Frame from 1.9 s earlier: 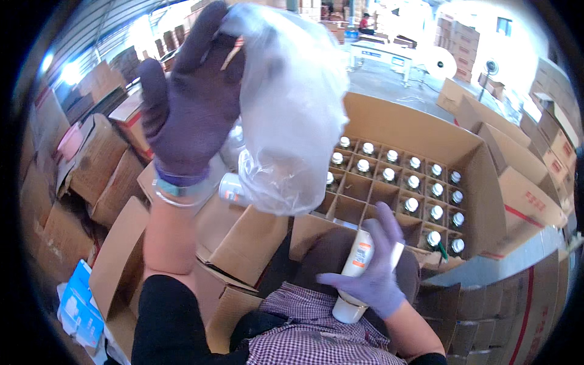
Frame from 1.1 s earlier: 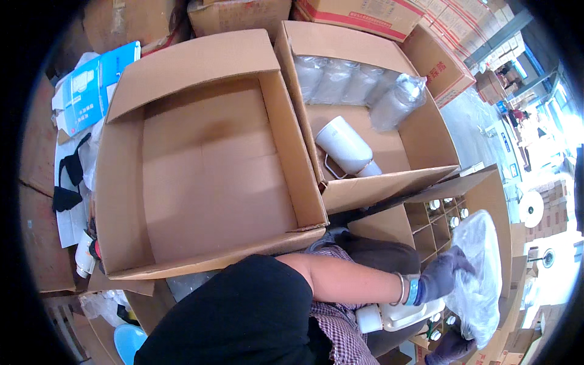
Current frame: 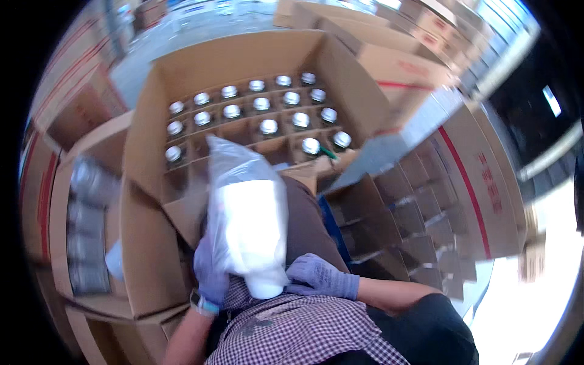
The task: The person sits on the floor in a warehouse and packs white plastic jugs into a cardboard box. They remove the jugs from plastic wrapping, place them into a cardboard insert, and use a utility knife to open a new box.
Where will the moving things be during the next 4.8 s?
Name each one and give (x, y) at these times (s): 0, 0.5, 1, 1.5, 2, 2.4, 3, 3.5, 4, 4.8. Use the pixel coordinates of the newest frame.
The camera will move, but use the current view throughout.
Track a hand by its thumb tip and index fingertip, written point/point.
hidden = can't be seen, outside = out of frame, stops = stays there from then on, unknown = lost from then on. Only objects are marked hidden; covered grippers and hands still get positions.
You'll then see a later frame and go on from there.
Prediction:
clear plastic bag: (245, 203) (316, 205) (422, 258) (479, 236) (432, 209) hidden hidden hidden hidden hidden
white plastic jug with orange label: (253, 233) (321, 227) (414, 270) (472, 242) (430, 214) hidden hidden hidden hidden hidden
empty cardboard box with red stripes: (119, 339) (119, 339) (119, 339) (119, 339) (119, 339) (119, 339) outside hidden hidden (115, 262)
left hand: (226, 246)/(219, 228) (330, 201)/(330, 181) (408, 297)/(419, 262) (341, 201)/(351, 185) (146, 206)/(147, 194) (151, 336)/(134, 327) outside unknown
right hand: (291, 290)/(287, 278) (308, 276)/(345, 220) (440, 307)/(454, 287) (477, 265)/(488, 267) (433, 218)/(445, 220) (381, 154)/(382, 142) (178, 327)/(156, 325) unknown

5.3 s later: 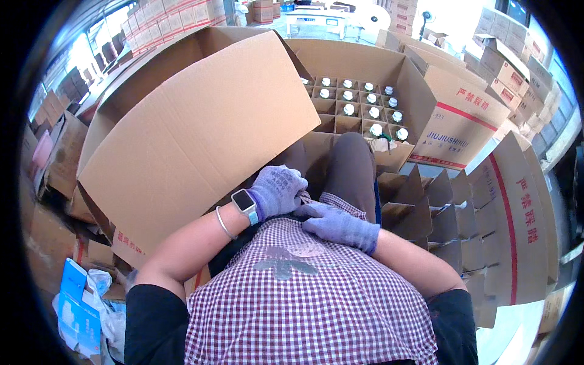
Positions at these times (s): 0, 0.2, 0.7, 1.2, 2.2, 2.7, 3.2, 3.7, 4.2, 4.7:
black and yellow utility knife: hidden hidden hidden hidden hidden (339, 191) (352, 162) (351, 171) (334, 174) (332, 163)
small white packet: hidden hidden hidden hidden hidden (335, 201) (336, 180) (316, 160) (308, 163) (305, 178)
left hand: (299, 200)/(293, 193) (302, 192)/(297, 185) (303, 189)/(304, 187) (306, 205)/(309, 198) (304, 180)/(301, 181) (303, 179)/(300, 179) (336, 188)/(338, 172) (306, 154)/(311, 157) (305, 165)/(306, 159) (295, 169)/(301, 163)
right hand: (300, 225)/(294, 216) (289, 219)/(288, 211) (286, 207)/(284, 200) (279, 199)/(282, 191) (303, 220)/(299, 216) (343, 198)/(332, 187) (352, 177)/(348, 166) (332, 168)/(335, 161) (315, 171)/(317, 163) (307, 166)/(305, 169)

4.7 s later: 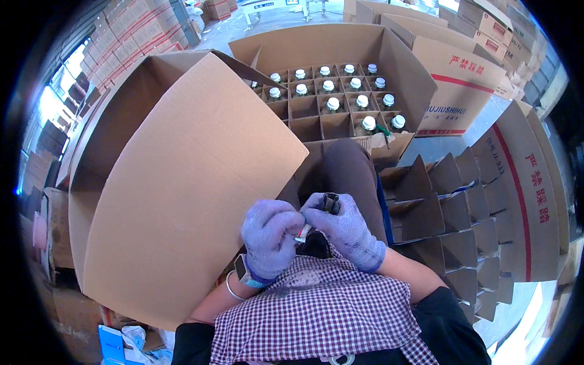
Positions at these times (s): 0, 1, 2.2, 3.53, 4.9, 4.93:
empty cardboard box with red stripes: (178, 182) (178, 182) (178, 182) (121, 142) (87, 66) (87, 67)
black and yellow utility knife: (330, 204) hidden hidden hidden (98, 19) (98, 19)
left hand: (289, 226)/(295, 220) outside (329, 300)/(308, 321) (109, 299)/(100, 292) unknown
right hand: (303, 216)/(301, 217) outside outside (249, 72)/(239, 67) (111, 15)/outside (111, 15)/outside

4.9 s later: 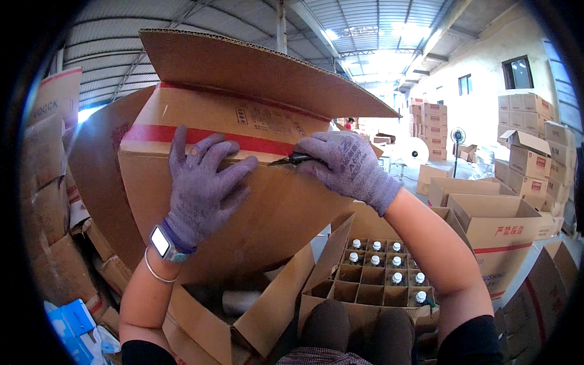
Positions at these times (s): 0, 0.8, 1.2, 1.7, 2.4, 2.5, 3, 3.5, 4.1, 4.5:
empty cardboard box with red stripes: (242, 164) (241, 167) (244, 171) (248, 172) (258, 171) (253, 178) (259, 182) (263, 186) (252, 178) (238, 180)
black and yellow utility knife: (292, 160) (297, 163) (356, 159) (299, 187) (283, 251) (322, 204) (319, 194) (352, 250) (306, 205) (292, 203)
left hand: (238, 187)/(248, 162) (238, 184)/(247, 162) (241, 180)/(244, 154) (241, 179)/(249, 151) (241, 180)/(249, 153) (243, 184)/(248, 155) (268, 168)/(259, 145) (250, 127)/(246, 108) (241, 246)/(248, 226) (232, 283)/(216, 268)
right hand: (303, 168)/(307, 152) (309, 172)/(308, 156) (361, 167)/(363, 159) (292, 192)/(305, 182) (275, 250)/(281, 238) (306, 212)/(315, 191) (307, 198)/(319, 176) (326, 262)/(333, 245) (294, 210)/(307, 195) (278, 213)/(294, 200)

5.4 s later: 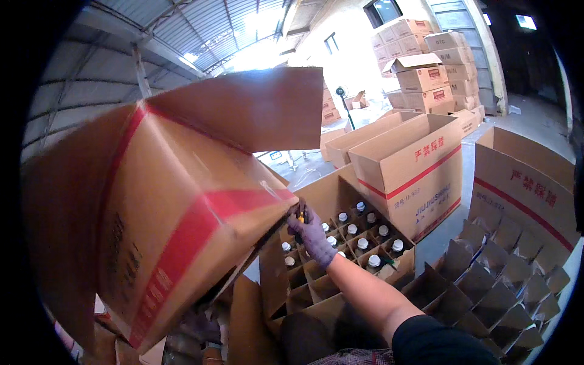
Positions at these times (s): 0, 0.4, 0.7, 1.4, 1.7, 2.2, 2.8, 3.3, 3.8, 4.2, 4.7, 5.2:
empty cardboard box with red stripes: (178, 219) (168, 244) (160, 229) (132, 205) (139, 220) (117, 253) (142, 255) (134, 248) (124, 252) (141, 282) (154, 261) (144, 233)
black and yellow utility knife: (300, 215) (278, 227) (241, 221) (258, 195) (280, 246) (195, 214) (90, 319) (63, 250) (113, 255) (130, 310) hidden hidden
left hand: (210, 313)/(195, 307) (210, 312)/(199, 309) (200, 312)/(192, 311) (130, 321)/(120, 319) (159, 308)/(150, 296) (176, 290)/(174, 287) (220, 271)/(208, 257) (216, 275)/(206, 262) (190, 288)/(185, 283) outside (199, 364)/(194, 349) (178, 332)/(172, 326)
right hand: (285, 220)/(288, 211) (267, 236)/(266, 218) (230, 232)/(232, 214) (255, 178)/(252, 181) (270, 227)/(272, 233) (202, 229)/(192, 214) (80, 303)/(76, 301) (51, 230)/(50, 228) (116, 251)/(97, 249) (134, 310)/(118, 308) outside (201, 301)/(195, 294)

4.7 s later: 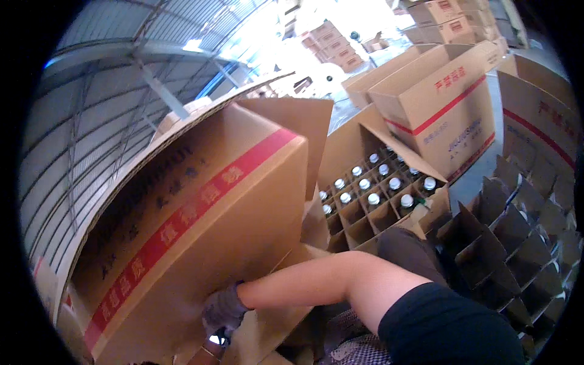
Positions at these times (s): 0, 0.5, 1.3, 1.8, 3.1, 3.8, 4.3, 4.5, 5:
empty cardboard box with red stripes: (196, 233) (184, 211) (184, 213) (230, 236) (280, 285) (191, 304) (158, 303) (144, 254) hidden
black and yellow utility knife: hidden hidden (278, 215) (353, 168) hidden hidden (204, 280) (213, 240) (343, 253)
left hand: (243, 321)/(239, 306) (223, 293)/(218, 288) (158, 341)/(148, 335) outside/(151, 339) (220, 357)/(222, 350) outside outside (142, 295)/(141, 289) (280, 277)/(271, 269)
right hand: (231, 328)/(223, 331) (243, 261)/(237, 255) (278, 219)/(269, 206) (352, 173)/(344, 163) (376, 255)/(369, 256) (278, 252)/(267, 245) (190, 278)/(188, 270) (200, 238)/(201, 233) (339, 257)/(339, 249)

